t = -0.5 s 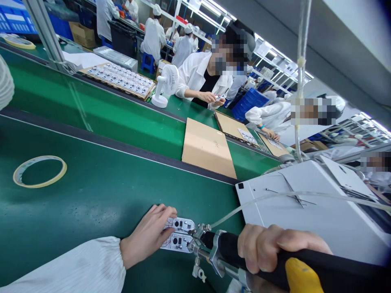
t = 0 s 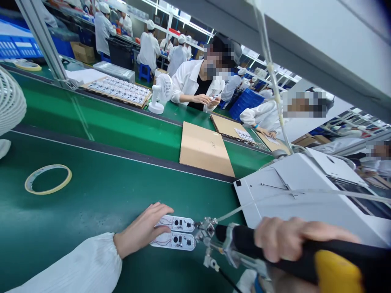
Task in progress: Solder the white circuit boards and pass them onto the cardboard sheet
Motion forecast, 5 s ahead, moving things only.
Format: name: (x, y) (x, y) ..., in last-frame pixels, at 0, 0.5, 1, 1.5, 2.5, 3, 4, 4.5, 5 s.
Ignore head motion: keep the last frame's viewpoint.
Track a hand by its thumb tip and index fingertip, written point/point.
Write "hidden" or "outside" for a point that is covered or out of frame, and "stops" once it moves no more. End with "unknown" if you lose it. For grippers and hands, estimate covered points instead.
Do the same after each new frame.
black soldering tool with feed tube: (269, 244) (353, 263) stops
white oval circuit board: (174, 223) (171, 222) (168, 217) stops
left hand: (166, 226)/(174, 214) (161, 217)/(163, 220) (160, 207)/(164, 214) (161, 207)/(164, 215) (161, 211)/(162, 220) (157, 211)/(166, 216) (161, 209)/(165, 214) (160, 210)/(161, 213) (158, 210)/(159, 213)
right hand: (333, 254)/(310, 228) (189, 228)/(184, 221) (169, 211)/(171, 215) (166, 204)/(170, 208) (164, 203)/(167, 200) (162, 207)/(165, 208) (163, 213)/(166, 216) (162, 209)/(165, 212) (161, 209)/(165, 212)

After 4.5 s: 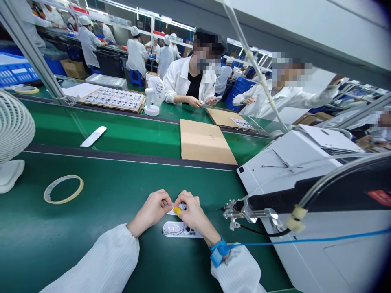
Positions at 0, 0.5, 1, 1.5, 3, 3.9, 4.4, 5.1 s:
white oval circuit board: (93, 136) (93, 136) (93, 136) (131, 138) (180, 188) stops
left hand: (169, 206)/(170, 208) (168, 206)/(169, 208) (148, 169)/(145, 169) (134, 140)/(130, 137) (170, 226)/(173, 240) (171, 224)/(171, 237) (166, 232)/(174, 244) (170, 237)/(177, 237)
right hand: (171, 204)/(175, 207) (170, 204)/(175, 207) (184, 202)/(183, 201) (197, 214)/(193, 214) (188, 233)/(184, 227) (187, 232)/(182, 226) (189, 236)/(181, 227) (180, 235)/(177, 238)

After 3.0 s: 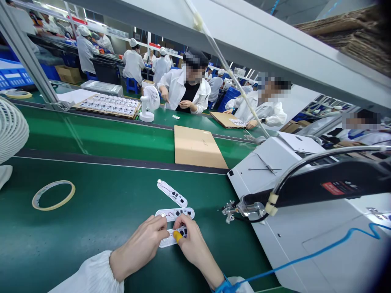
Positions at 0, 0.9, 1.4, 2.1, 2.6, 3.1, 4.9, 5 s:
white oval circuit board: (173, 237) (173, 236) (176, 235) (176, 237) (177, 237) (174, 238) (187, 164) (189, 152)
white oval circuit board: (175, 214) (175, 214) (175, 214) (175, 214) (175, 214) (175, 214) (186, 155) (187, 146)
left hand: (162, 229)/(165, 243) (163, 227)/(163, 240) (159, 235)/(166, 248) (163, 240)/(170, 240) (164, 237)/(171, 237) (162, 237)/(164, 241) (193, 163)/(184, 163) (191, 144)/(187, 147)
right hand: (181, 236)/(176, 230) (180, 235)/(175, 229) (182, 239)/(174, 230) (173, 239)/(170, 241) (175, 238)/(172, 238) (176, 241)/(170, 239) unknown

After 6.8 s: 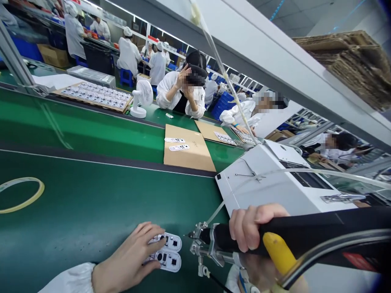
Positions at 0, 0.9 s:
black soldering tool with feed tube: (269, 236) (251, 237)
right hand: (278, 238)/(260, 221) (237, 238)/(234, 220)

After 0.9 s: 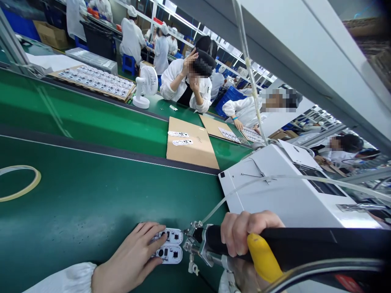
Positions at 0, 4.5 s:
black soldering tool with feed tube: (260, 243) (280, 272)
white oval circuit board: (165, 254) (173, 239)
white oval circuit board: (166, 236) (170, 225)
left hand: (159, 255)/(171, 237) (163, 243)/(168, 239)
right hand: (257, 255)/(252, 231) outside/(319, 287)

